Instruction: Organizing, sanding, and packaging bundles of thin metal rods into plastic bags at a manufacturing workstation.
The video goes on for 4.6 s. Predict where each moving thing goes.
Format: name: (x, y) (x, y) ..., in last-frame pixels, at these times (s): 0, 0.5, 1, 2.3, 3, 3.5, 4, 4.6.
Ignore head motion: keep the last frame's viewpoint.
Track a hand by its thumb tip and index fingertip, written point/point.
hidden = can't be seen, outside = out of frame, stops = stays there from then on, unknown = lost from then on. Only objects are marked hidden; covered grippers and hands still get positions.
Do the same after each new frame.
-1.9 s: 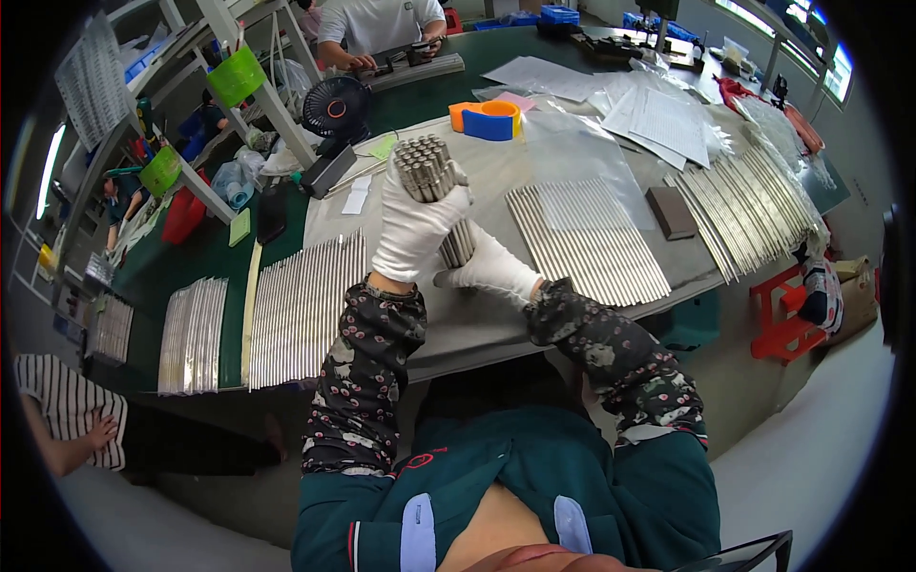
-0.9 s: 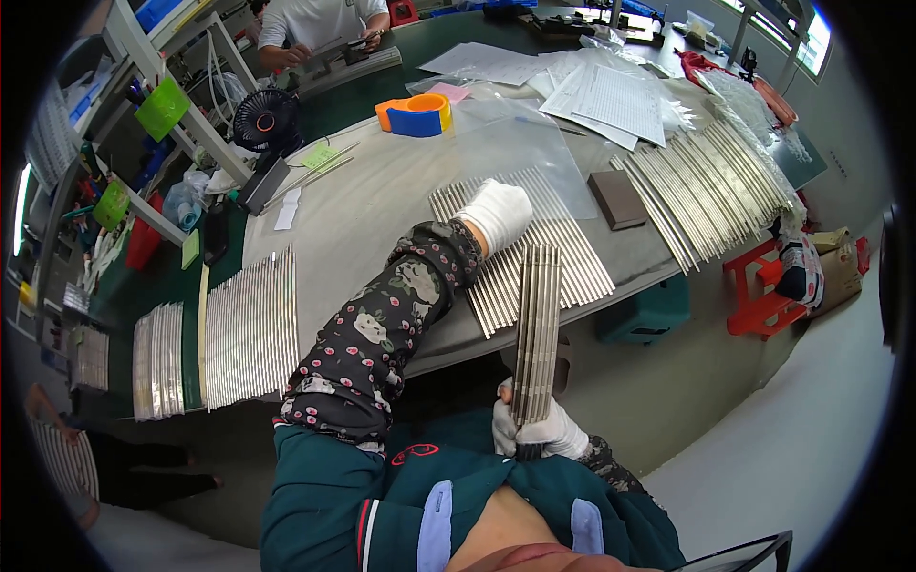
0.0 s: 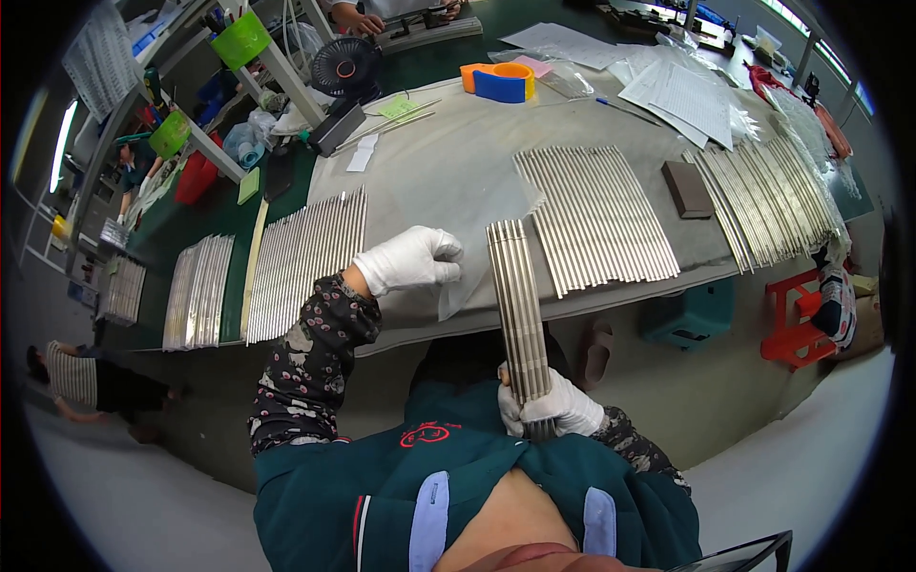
bundle of thin metal rods: (521, 322) (516, 324) (514, 324) (446, 227) (436, 209) stops
bundle of thin metal rods: (595, 216) (595, 216) (595, 216) (595, 216) (595, 216) (576, 228) (576, 245) (565, 250)
clear plastic bag: (451, 229) (466, 232) (456, 253) stops
left hand: (463, 274)/(455, 272) (483, 270)/(478, 272) (468, 341)/(460, 334) (416, 348)/(406, 362) (527, 265)/(546, 238) (560, 300)/(617, 258) (556, 318)/(621, 277) (603, 313)/(608, 304)
right hand: (525, 421)/(502, 379) (521, 433)/(500, 390) (525, 413)/(500, 381) (458, 308)/(462, 245) (661, 225)/(673, 223) (613, 256)/(636, 255) (618, 309)/(592, 323) (603, 325)/(585, 343)

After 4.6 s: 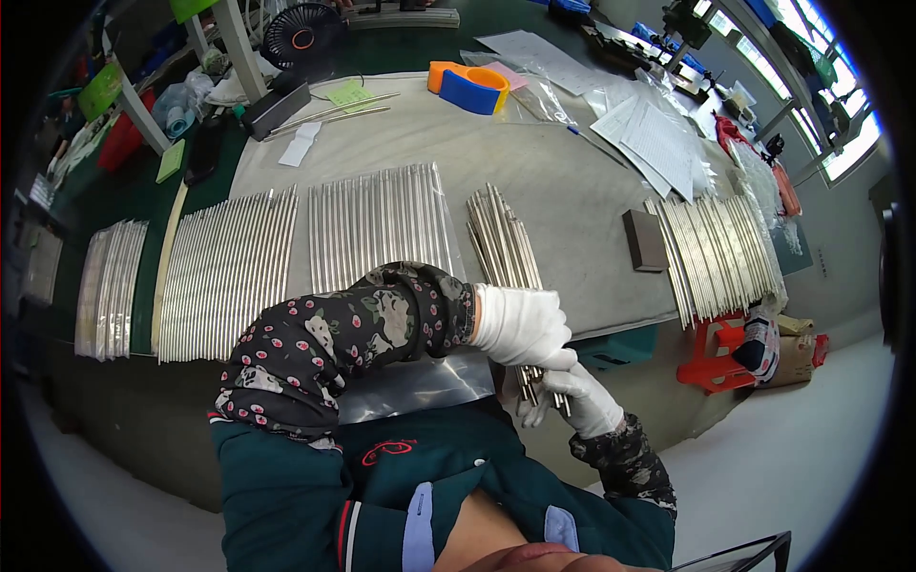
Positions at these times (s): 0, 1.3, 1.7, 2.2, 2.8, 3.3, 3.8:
bundle of thin metal rods: (512, 290) (541, 187) (545, 186) (530, 214) (550, 186) (547, 193) (552, 202)
dark brown sanding block: (644, 240) (644, 240) (641, 224) (605, 99) (655, 90) (645, 144) (644, 246)
left hand: (545, 360)/(551, 350) (575, 199)/(576, 152) (597, 161)/(588, 133) (601, 142)/(592, 98) (608, 173)/(598, 126) (600, 176)/(594, 134) (590, 208)/(582, 164)
right hand: (549, 377)/(525, 388) (519, 156)/(552, 115) (612, 226)/(659, 207) (610, 141)/(616, 89) (646, 108)/(652, 78) (640, 160)/(649, 145) (525, 215)/(561, 115)

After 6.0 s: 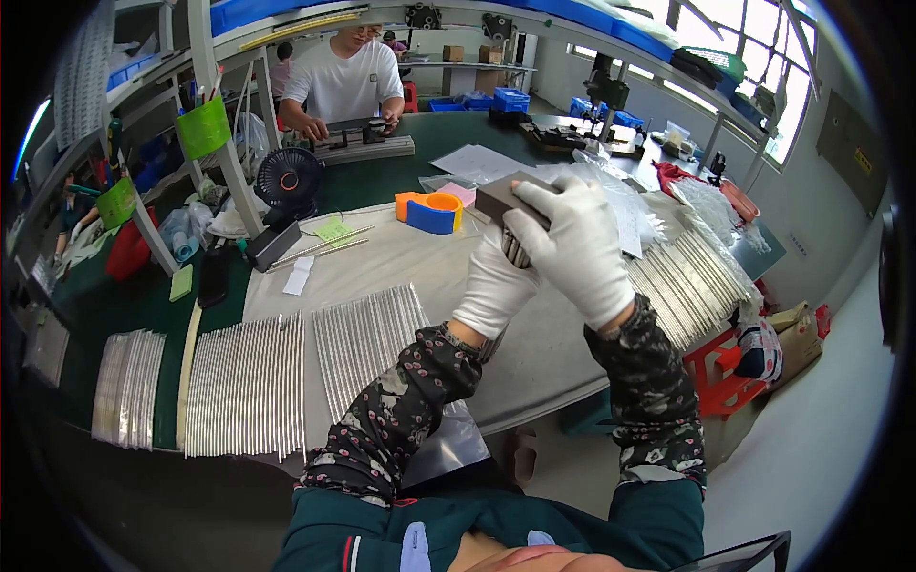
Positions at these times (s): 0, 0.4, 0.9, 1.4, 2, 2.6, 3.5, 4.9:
bundle of thin metal rods: (508, 279) (497, 315) (498, 315) (500, 279) (497, 284) (537, 250) (531, 234) (347, 500)
dark brown sanding block: (515, 202) (508, 220) (510, 211) (516, 186) (549, 253) (574, 293) stops
left hand: (548, 244)/(536, 210) (527, 230)/(514, 202) (527, 232)/(516, 200) (538, 242)/(520, 202) (524, 254)/(510, 227) (542, 254)/(545, 233) (551, 242)/(533, 212) (320, 514)/(332, 512)
right hand: (517, 240)/(525, 201) (509, 232)/(517, 198) (508, 226)/(518, 192) (503, 223)/(511, 187) (547, 263)/(559, 248) (478, 242)/(479, 234) (535, 175)/(525, 177) (326, 529)/(310, 496)

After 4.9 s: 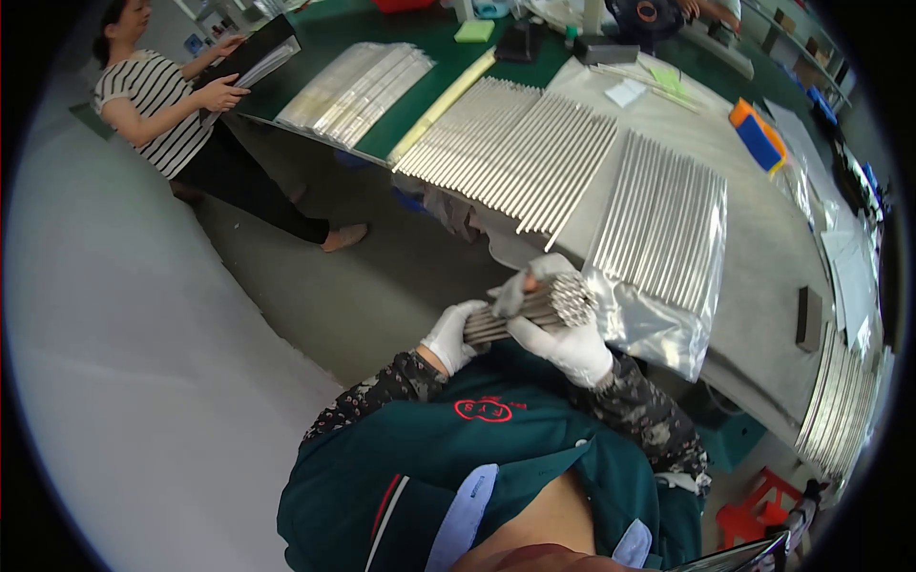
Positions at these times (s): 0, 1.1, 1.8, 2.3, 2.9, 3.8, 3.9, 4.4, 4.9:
bundle of thin metal rods: (532, 310) (488, 326) (489, 328) (488, 329) (489, 329) (487, 332) (488, 331) (484, 327) (570, 295)
left hand: (479, 303)/(490, 309) (459, 325)/(472, 320) (458, 325)/(472, 324) (460, 326)/(474, 325) (455, 325)/(469, 322) (456, 313)/(470, 315) (456, 313)/(471, 314) (436, 308)/(444, 309) (587, 203)/(573, 209)
right hand: (515, 325)/(532, 284) (467, 338)/(474, 310) (467, 339)/(474, 312) (467, 340)/(473, 313) (468, 342)/(474, 311) (468, 348)/(474, 317) (469, 349)/(474, 318) (503, 354)/(490, 299) (558, 408)/(543, 369)

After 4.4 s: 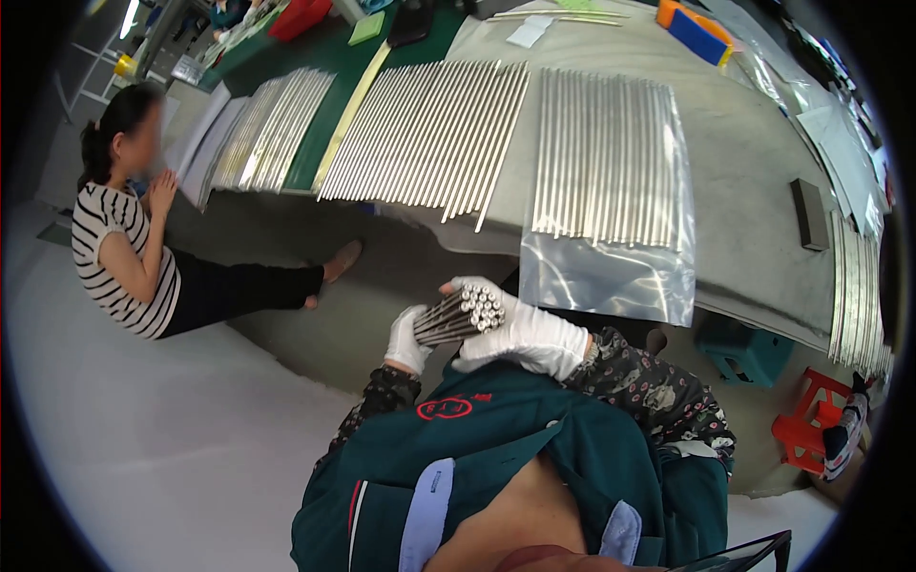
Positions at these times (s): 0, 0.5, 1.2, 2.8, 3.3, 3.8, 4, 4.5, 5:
bundle of thin metal rods: (458, 316) (507, 273) (772, 152) (822, 195) (804, 173) (765, 163) (750, 226) (735, 294) (659, 330)
left hand: (415, 307)/(424, 306) (487, 173)/(472, 185) (810, 182)/(809, 146) (828, 216)/(834, 177) (804, 205)/(812, 164) (782, 172)/(782, 125) (774, 167)/(763, 132) (637, 328)/(672, 225) (596, 243)/(582, 237)
right hand: (464, 348)/(442, 293) (537, 388)/(513, 350) (708, 210)/(724, 182) unknown

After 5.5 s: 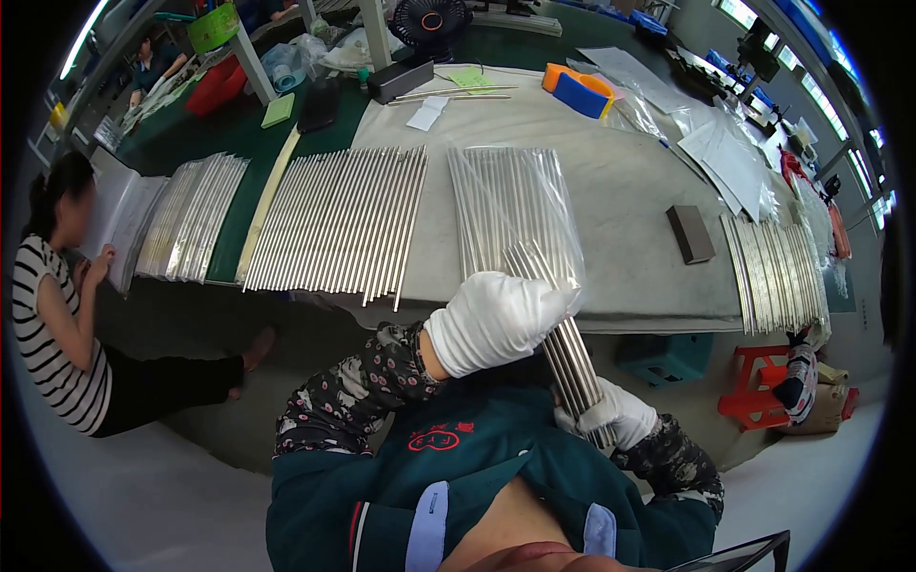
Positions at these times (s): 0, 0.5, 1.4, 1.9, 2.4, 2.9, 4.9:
bundle of thin metal rods: (565, 346) (525, 217) (561, 247) (559, 238) (559, 235) (560, 235) (564, 228)
clear plastic bag: (518, 236) (504, 217) (567, 261) (568, 268) (566, 271) (563, 271) (570, 254)
left hand: (561, 314)/(544, 311) (538, 285)/(531, 288) (532, 363)/(523, 368) (510, 372)/(491, 362) (556, 334)/(551, 263) (554, 344)/(547, 269) (566, 340)/(545, 267)
right hand: (570, 430)/(558, 405) (506, 231)/(508, 209) (570, 303)/(608, 256) (551, 328)/(554, 275) (547, 350)/(547, 298) (553, 356)/(554, 307) (568, 315)/(588, 266)

